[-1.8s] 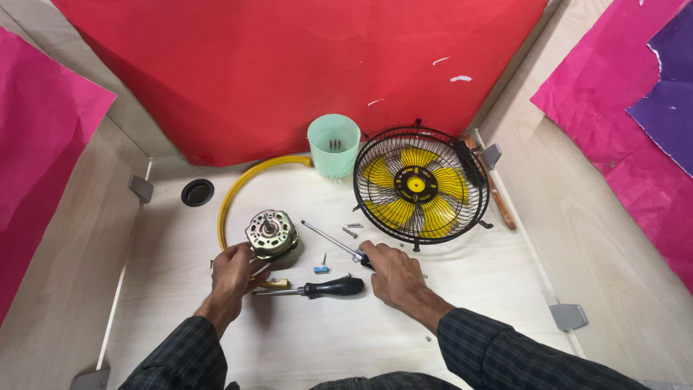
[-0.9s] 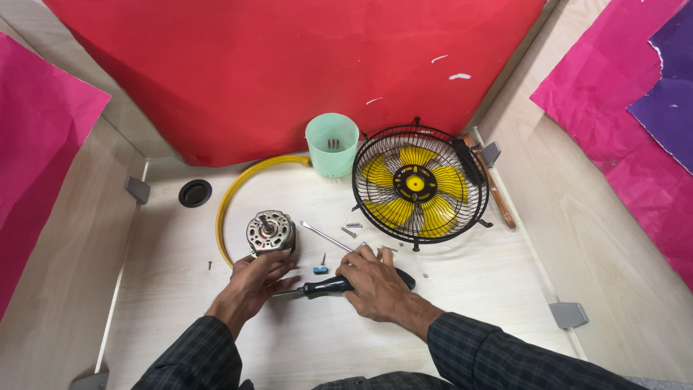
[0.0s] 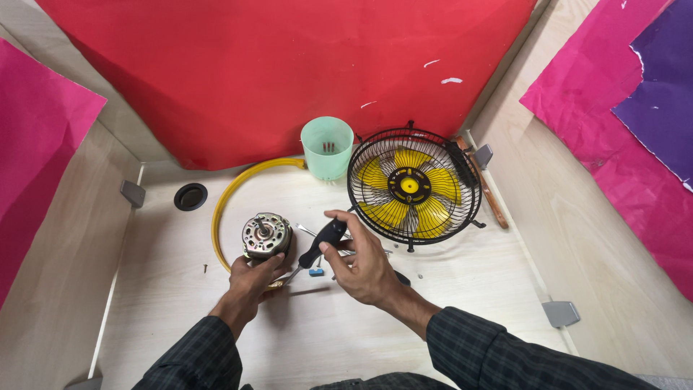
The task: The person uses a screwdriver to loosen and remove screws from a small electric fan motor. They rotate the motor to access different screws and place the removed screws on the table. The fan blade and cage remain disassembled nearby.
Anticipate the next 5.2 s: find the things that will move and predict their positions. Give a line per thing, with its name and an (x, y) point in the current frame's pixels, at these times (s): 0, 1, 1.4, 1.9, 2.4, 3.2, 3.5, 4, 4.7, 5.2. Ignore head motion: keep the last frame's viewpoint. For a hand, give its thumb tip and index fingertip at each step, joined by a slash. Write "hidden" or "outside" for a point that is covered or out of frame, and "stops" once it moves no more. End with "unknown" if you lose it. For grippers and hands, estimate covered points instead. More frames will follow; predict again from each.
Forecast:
black-handled Phillips screwdriver: (310, 257) (299, 229) (294, 225) (289, 227) (285, 224) (282, 227) (280, 228) (282, 229) (284, 227) (287, 227)
left hand: (281, 258)/(271, 255) (280, 262)/(273, 259) (276, 265)/(265, 257) (278, 261)/(264, 256) (282, 262)/(262, 243) (280, 262)/(259, 244) (280, 260)/(261, 243) (281, 261)/(264, 245) (278, 262)/(255, 247) (280, 264)/(257, 244)
right hand: (324, 247)/(328, 217) (306, 224)/(313, 187) (295, 230)/(295, 192) (286, 233)/(284, 192) (272, 233)/(268, 181) (274, 234)/(264, 195) (262, 238)/(261, 199) (273, 234)/(262, 198) (277, 231)/(265, 197) (288, 220)/(271, 211)

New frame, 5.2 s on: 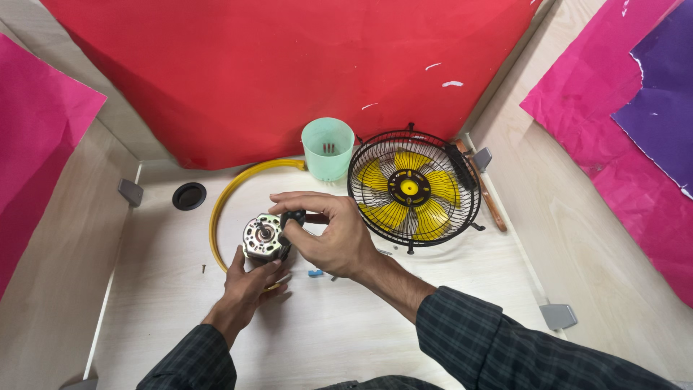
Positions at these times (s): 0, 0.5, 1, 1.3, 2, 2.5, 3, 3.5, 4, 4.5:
black-handled Phillips screwdriver: (288, 229) (289, 222) (289, 222) (284, 222) (280, 228) (280, 230) (280, 225) (281, 223) (338, 221) (314, 260)
left hand: (279, 266)/(256, 245) (278, 264)/(259, 243) (279, 262)/(259, 243) (277, 263)/(259, 243) (277, 264)/(260, 242) (277, 262)/(264, 244) (276, 264)/(259, 243) (278, 263)/(262, 243) (281, 262)/(250, 256) (276, 263)/(281, 257)
right hand: (288, 222)/(272, 212) (279, 217)/(267, 206) (274, 221)/(272, 210) (274, 224)/(265, 196) (263, 234)/(254, 209) (268, 234)/(248, 219) (265, 231)/(259, 199) (269, 227)/(260, 191) (299, 199)/(297, 188) (294, 264)/(294, 254)

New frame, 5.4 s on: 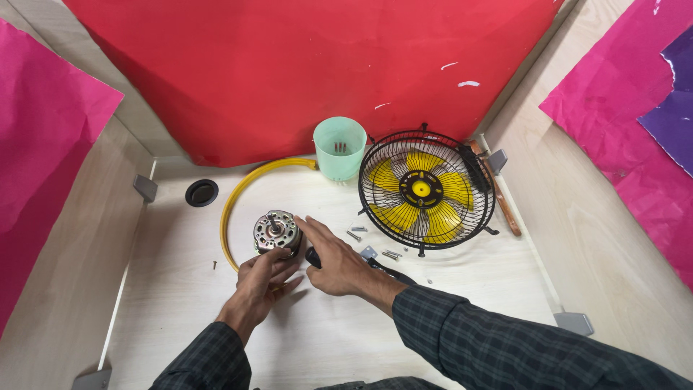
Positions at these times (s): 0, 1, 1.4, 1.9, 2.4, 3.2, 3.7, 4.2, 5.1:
small metal fan motor: (277, 235) (287, 236) (293, 236) (291, 234) stops
black-handled Phillips screwdriver: (316, 261) (325, 266) (363, 269) (346, 235) (358, 225) (358, 224) (359, 226) (357, 224) (362, 233)
left hand: (286, 254)/(286, 255) (304, 236)/(272, 236) (283, 233)/(275, 232) (297, 254)/(279, 221) (290, 255)/(281, 247) (283, 254)/(283, 245) stops
right hand: (317, 273)/(300, 217) (324, 278)/(313, 244) (334, 228)/(337, 227) (366, 209)/(377, 202) (388, 206)/(401, 202) (383, 203)/(398, 202) (389, 208)/(397, 203) (395, 204)/(394, 200) (402, 196)/(399, 198)

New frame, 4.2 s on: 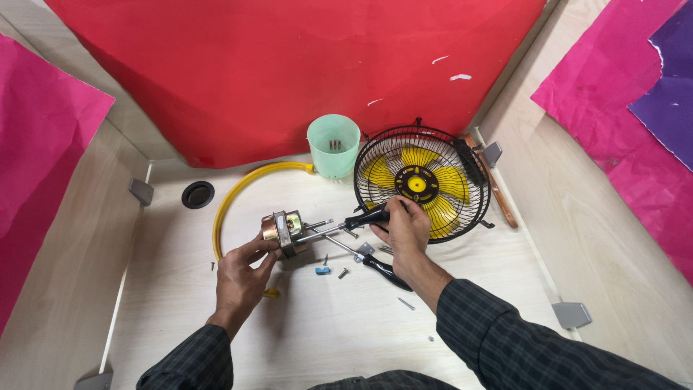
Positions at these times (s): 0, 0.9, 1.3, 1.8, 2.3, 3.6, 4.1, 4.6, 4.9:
black-handled Phillips screwdriver: (351, 223) (356, 231) (354, 272) (308, 244) (308, 233) (308, 234) (334, 233) (354, 217) (354, 218)
right hand: (388, 201)/(387, 197) (394, 193)/(391, 195) (311, 232)/(311, 231) (294, 250)/(295, 238) (293, 243)/(298, 238) (291, 245)/(296, 240) (344, 197)/(354, 179) (384, 187)/(395, 182) (382, 189)/(394, 185)

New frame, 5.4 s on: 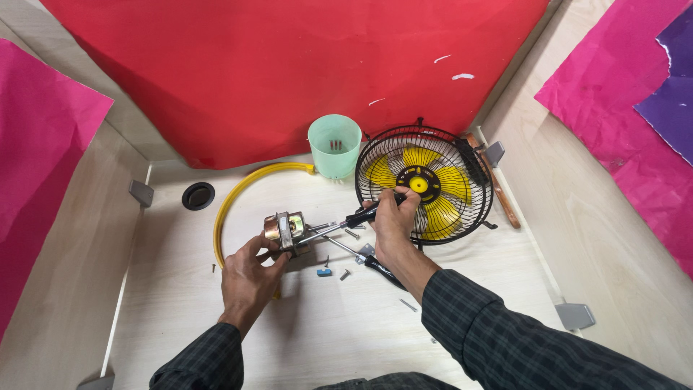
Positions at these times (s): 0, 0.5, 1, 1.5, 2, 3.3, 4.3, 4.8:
black-handled Phillips screwdriver: (354, 220) (356, 230) (356, 229) (356, 229) (350, 245) (359, 232) (356, 240) (353, 243)
right hand: (382, 193)/(394, 188) (380, 211)/(396, 212) (380, 210)/(395, 211) (385, 212)/(393, 209) (368, 211)/(378, 208) (398, 211)/(397, 212) (386, 215)/(390, 232) (378, 224)/(381, 237)

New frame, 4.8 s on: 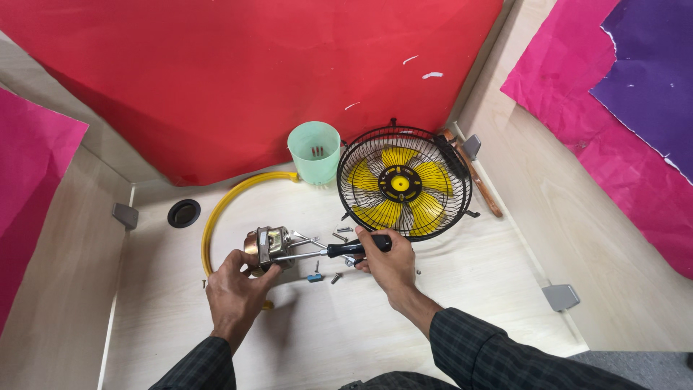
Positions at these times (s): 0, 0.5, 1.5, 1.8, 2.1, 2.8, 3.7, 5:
left hand: (274, 270)/(255, 264) (270, 271)/(257, 268) (264, 273)/(259, 271) stops
right hand: (358, 229)/(363, 242) (357, 235)/(363, 244) (362, 239)/(376, 231) (360, 235)/(371, 233) (360, 238)/(375, 229) (363, 233)/(367, 237) (359, 237)/(365, 233) (359, 230)/(368, 225)

